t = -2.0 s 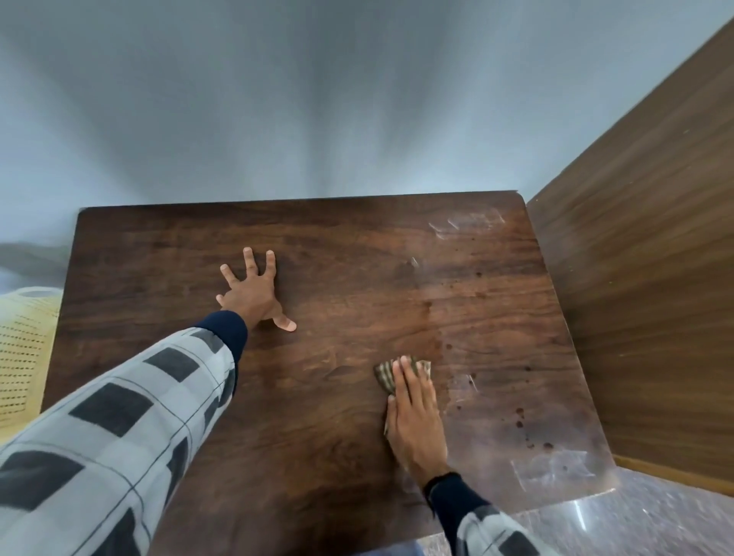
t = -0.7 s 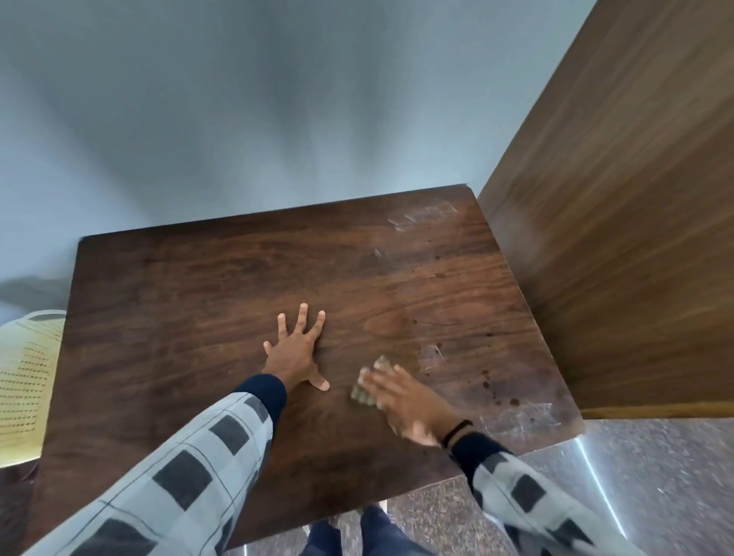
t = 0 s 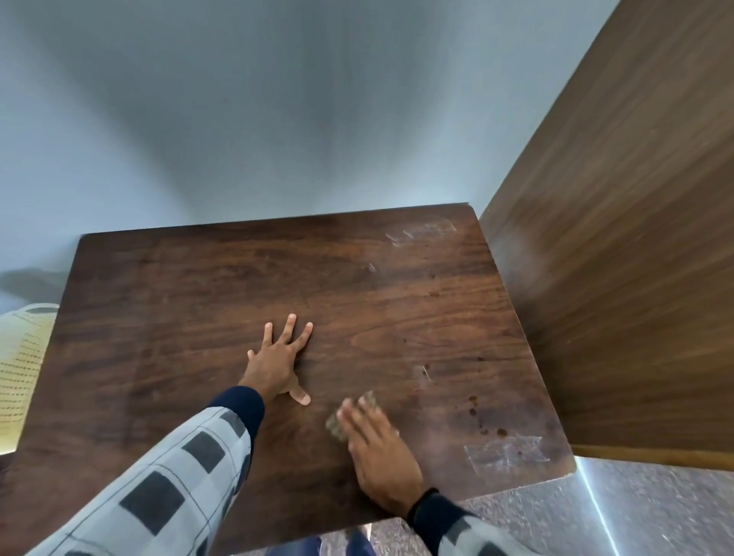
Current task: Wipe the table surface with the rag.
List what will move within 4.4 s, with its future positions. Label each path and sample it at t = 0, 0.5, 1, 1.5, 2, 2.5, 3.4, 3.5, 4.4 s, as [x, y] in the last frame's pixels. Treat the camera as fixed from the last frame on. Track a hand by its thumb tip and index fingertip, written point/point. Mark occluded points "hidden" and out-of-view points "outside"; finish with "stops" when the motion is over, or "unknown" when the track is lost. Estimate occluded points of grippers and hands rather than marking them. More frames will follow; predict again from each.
checkered rag: [347, 418] [353, 469] [383, 457] [382, 410] [389, 366] [388, 340] [378, 324] [364, 349] [355, 313]
right hand: [351, 446]/[341, 411] [369, 505]/[348, 467] [409, 484]/[379, 448] [402, 431]/[374, 399] [394, 389]/[386, 358] [389, 358]/[387, 332] [382, 341]/[379, 315] [371, 367]/[362, 339] [359, 330]/[354, 305]

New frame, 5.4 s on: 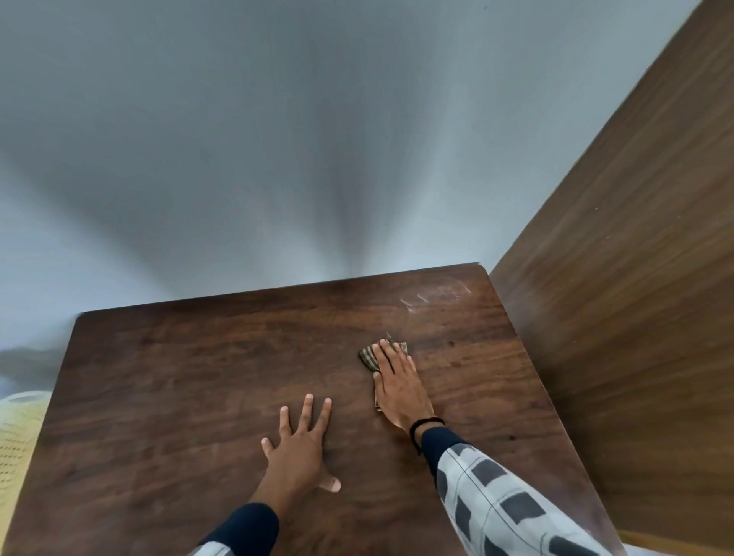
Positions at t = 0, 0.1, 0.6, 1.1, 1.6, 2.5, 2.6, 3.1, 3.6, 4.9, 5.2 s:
checkered rag: [378, 355] [378, 356] [364, 370] [348, 362] [339, 331] [342, 335] [357, 312] [370, 303] [385, 299] [387, 381] [381, 398]
left hand: [338, 488]/[326, 396] [336, 450]/[321, 363] [318, 397]/[301, 324] stops
right hand: [379, 373]/[378, 344] [379, 373]/[378, 345] [366, 390]/[359, 361] [355, 378]/[345, 352] [347, 342]/[336, 319] [351, 347]/[337, 324] [366, 324]/[353, 302] [378, 316]/[367, 293] [390, 311]/[384, 290] [400, 396]/[382, 370] [388, 418]/[379, 389]

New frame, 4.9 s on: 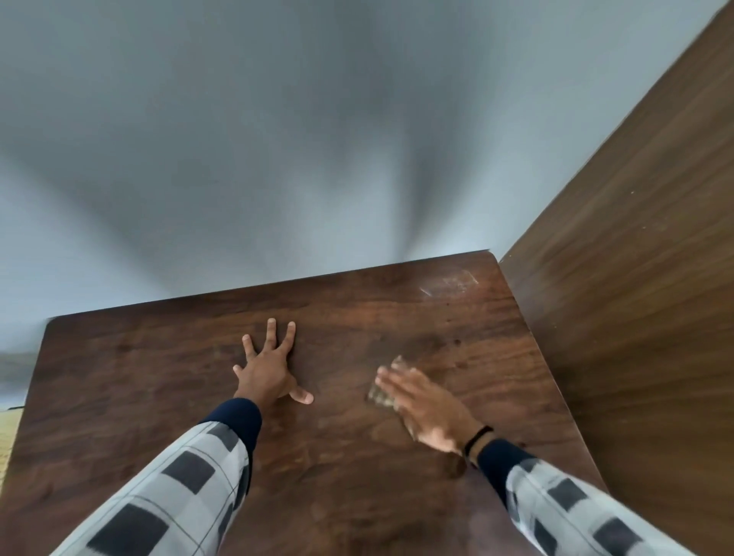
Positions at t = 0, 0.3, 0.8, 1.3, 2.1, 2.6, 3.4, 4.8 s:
checkered rag: [385, 386] [379, 406] [386, 440] [390, 468] [416, 445] [448, 444] outside outside
left hand: [309, 405]/[291, 323] [309, 407]/[292, 323] [311, 405]/[292, 324] [310, 406]/[292, 326] [389, 497]/[376, 393] [382, 501]/[371, 395] stops
right hand: [400, 403]/[380, 374] [386, 428]/[377, 396] [394, 464]/[384, 429] [402, 492]/[389, 454] [419, 467]/[416, 427] [460, 468]/[445, 431] outside outside

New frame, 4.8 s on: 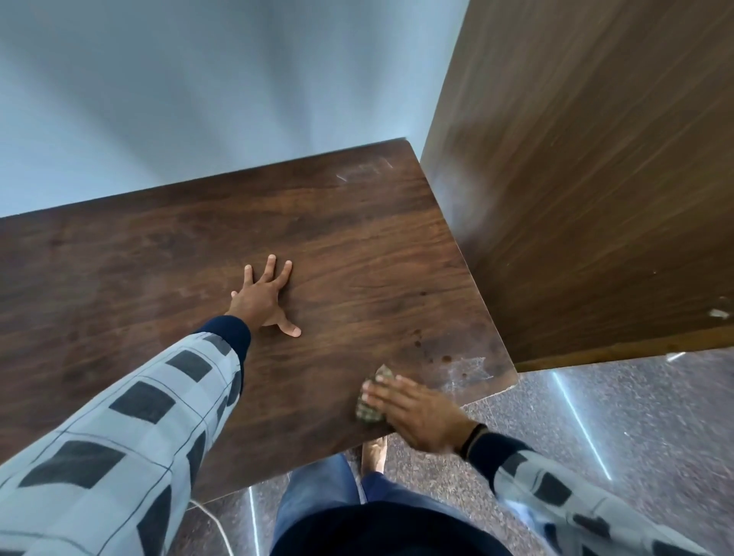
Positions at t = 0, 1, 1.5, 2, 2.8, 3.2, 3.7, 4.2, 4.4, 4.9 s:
checkered rag: [373, 398] [389, 337] [395, 332] [406, 361] [392, 322] [381, 320] [362, 322] [360, 331] [363, 270] [359, 314]
right hand: [390, 416]/[369, 390] [398, 353]/[387, 324] [405, 347]/[397, 318] [413, 382]/[408, 351] [398, 336]/[393, 307] [394, 335]/[378, 308] [376, 336]/[358, 311] [375, 346]/[354, 322] [373, 284]/[362, 260] [372, 329]/[355, 306]

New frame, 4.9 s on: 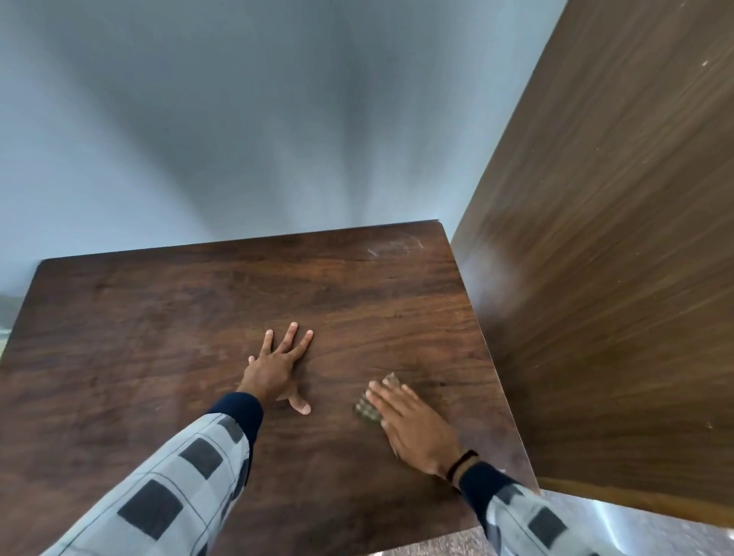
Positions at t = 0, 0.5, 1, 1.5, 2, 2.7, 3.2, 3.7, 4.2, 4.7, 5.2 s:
checkered rag: [374, 400] [389, 340] [380, 312] [373, 307] [366, 267] [362, 257] [350, 254] [356, 251] [357, 264] [333, 259] [370, 282]
left hand: [305, 418]/[309, 330] [307, 413]/[308, 332] [325, 335]/[300, 272] stops
right hand: [386, 419]/[371, 390] [388, 360]/[388, 331] [380, 326]/[381, 303] [373, 322]/[374, 299] [365, 278]/[367, 262] [362, 267]/[363, 250] [355, 266]/[352, 248] [359, 265]/[358, 246] [365, 275]/[359, 254] [343, 269]/[335, 249] [381, 295]/[371, 274]

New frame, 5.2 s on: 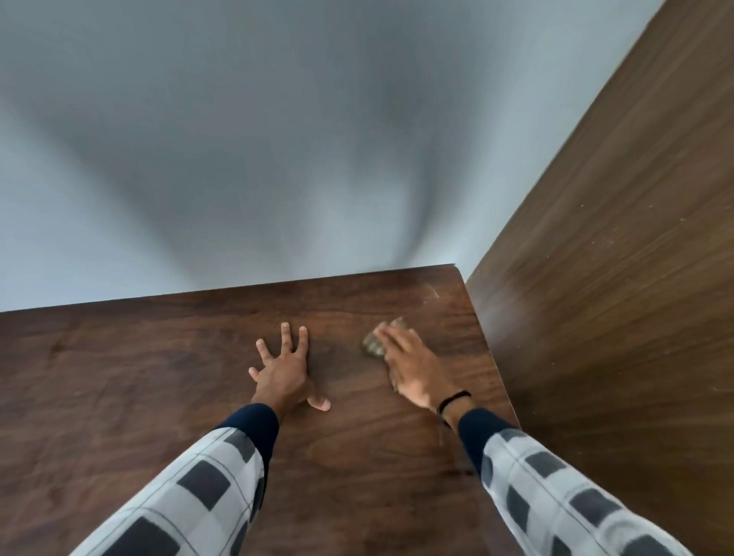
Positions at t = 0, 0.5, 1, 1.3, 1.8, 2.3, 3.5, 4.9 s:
checkered rag: [380, 340] [392, 348] [393, 340] [377, 414] [388, 431] [414, 442] [446, 549] outside
left hand: [327, 412]/[302, 328] [326, 411]/[302, 327] [326, 410]/[302, 328] [327, 411]/[303, 328] [327, 411]/[303, 328] [327, 415]/[304, 330] [327, 416]/[302, 333] [417, 534]/[411, 420]
right hand: [393, 358]/[381, 331] [407, 365]/[394, 336] [400, 358]/[392, 329] [385, 437]/[377, 404] [395, 456]/[385, 421] [419, 467]/[412, 431] outside/[448, 533] outside

